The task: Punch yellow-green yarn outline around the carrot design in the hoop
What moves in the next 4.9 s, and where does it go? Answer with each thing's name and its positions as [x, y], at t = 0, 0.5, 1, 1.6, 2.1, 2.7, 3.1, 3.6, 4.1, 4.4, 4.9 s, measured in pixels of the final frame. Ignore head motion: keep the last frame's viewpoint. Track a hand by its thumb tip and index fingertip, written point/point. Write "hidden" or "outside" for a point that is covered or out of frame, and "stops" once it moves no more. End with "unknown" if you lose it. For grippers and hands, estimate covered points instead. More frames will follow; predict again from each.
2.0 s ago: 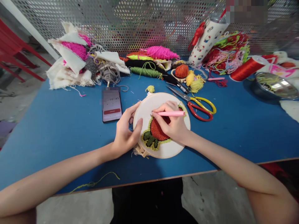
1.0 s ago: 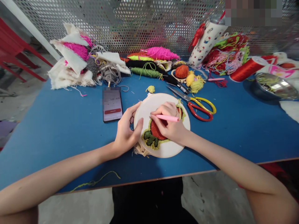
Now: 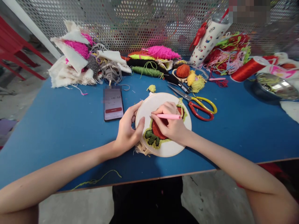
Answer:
pink punch needle: [167, 116] [184, 104] [180, 112] [184, 104] [178, 109] [182, 105] [178, 112] [181, 108] [182, 108] [174, 114] [182, 106]
right hand: [152, 117]/[155, 121] [168, 105]/[170, 113] [160, 113]/[162, 118] [168, 106]/[169, 114] [157, 113]/[160, 119] [167, 106]/[168, 114] [159, 114]/[161, 119] [164, 110]/[164, 117] [166, 109]/[166, 116] [155, 117]/[158, 121] [166, 109]/[167, 116]

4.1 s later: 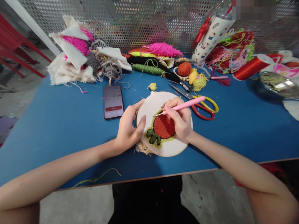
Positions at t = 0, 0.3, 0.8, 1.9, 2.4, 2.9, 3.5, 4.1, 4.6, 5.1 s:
pink punch needle: [184, 106] [175, 113] [184, 104] [182, 105] [167, 120] [176, 121] [166, 113] [184, 101] [170, 114] [184, 101]
right hand: [167, 107]/[167, 114] [156, 115]/[158, 120] [167, 107]/[168, 114] [165, 108]/[167, 116] [151, 121]/[154, 126] [158, 116]/[157, 120] [154, 114]/[155, 117] [169, 102]/[169, 111] [155, 115]/[156, 120] [169, 103]/[169, 111]

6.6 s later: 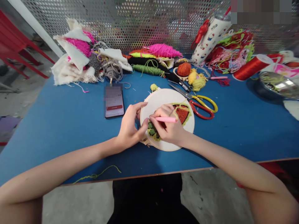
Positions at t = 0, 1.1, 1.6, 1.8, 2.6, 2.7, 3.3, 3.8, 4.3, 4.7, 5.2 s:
pink punch needle: [164, 119] [167, 117] [181, 107] [182, 107] [172, 124] [174, 116] [182, 107] [178, 113] [178, 108] [182, 105] [176, 111]
right hand: [153, 118]/[156, 124] [152, 119]/[155, 124] [164, 108]/[167, 117] [165, 108]/[167, 117] [152, 121]/[156, 126] [151, 120]/[155, 124] [165, 107]/[167, 117] [158, 114]/[161, 120] [161, 109]/[163, 118] [165, 105]/[168, 116] [155, 114]/[160, 122]

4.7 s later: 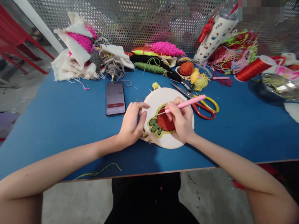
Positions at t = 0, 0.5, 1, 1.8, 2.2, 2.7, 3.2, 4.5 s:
pink punch needle: [185, 104] [178, 110] [176, 117] [185, 105] [171, 118] [183, 107] [179, 111] [181, 109]
right hand: [168, 103]/[170, 114] [157, 112]/[162, 120] [152, 118]/[156, 124] [167, 104]/[170, 115] [151, 119]/[153, 122] [166, 105]/[168, 116] [158, 113]/[161, 119] [162, 109]/[164, 118]

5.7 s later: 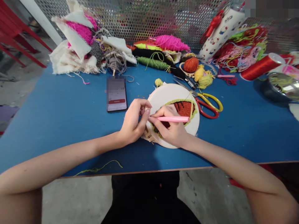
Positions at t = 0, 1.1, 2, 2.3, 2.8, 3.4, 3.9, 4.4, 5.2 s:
pink punch needle: [171, 119] [173, 119] [177, 124] [166, 129] [185, 109] [176, 125] [175, 110] [171, 116] [185, 113]
right hand: [150, 119]/[154, 124] [152, 120]/[155, 124] [153, 123]/[154, 125] [147, 125]/[150, 127] [166, 110]/[167, 118] [152, 126]/[156, 133] [151, 120]/[156, 124] [155, 126]/[153, 125] [163, 120]/[164, 119]

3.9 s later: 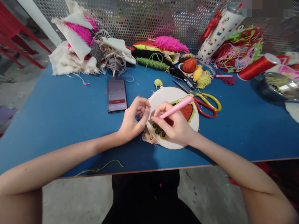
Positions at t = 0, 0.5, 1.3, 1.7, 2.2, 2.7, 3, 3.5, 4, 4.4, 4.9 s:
pink punch needle: [175, 109] [171, 115] [184, 112] [184, 111] [171, 112] [168, 118] [178, 114] [184, 108] [170, 115] [178, 108] [186, 106]
right hand: [151, 120]/[156, 123] [155, 125]/[153, 125] [163, 119]/[164, 118] [162, 118]/[163, 117] [151, 121]/[156, 126] [149, 125]/[151, 127] [156, 121]/[158, 122] [160, 116]/[163, 116] [150, 122]/[152, 125] [160, 115]/[159, 117] [167, 111]/[165, 114]

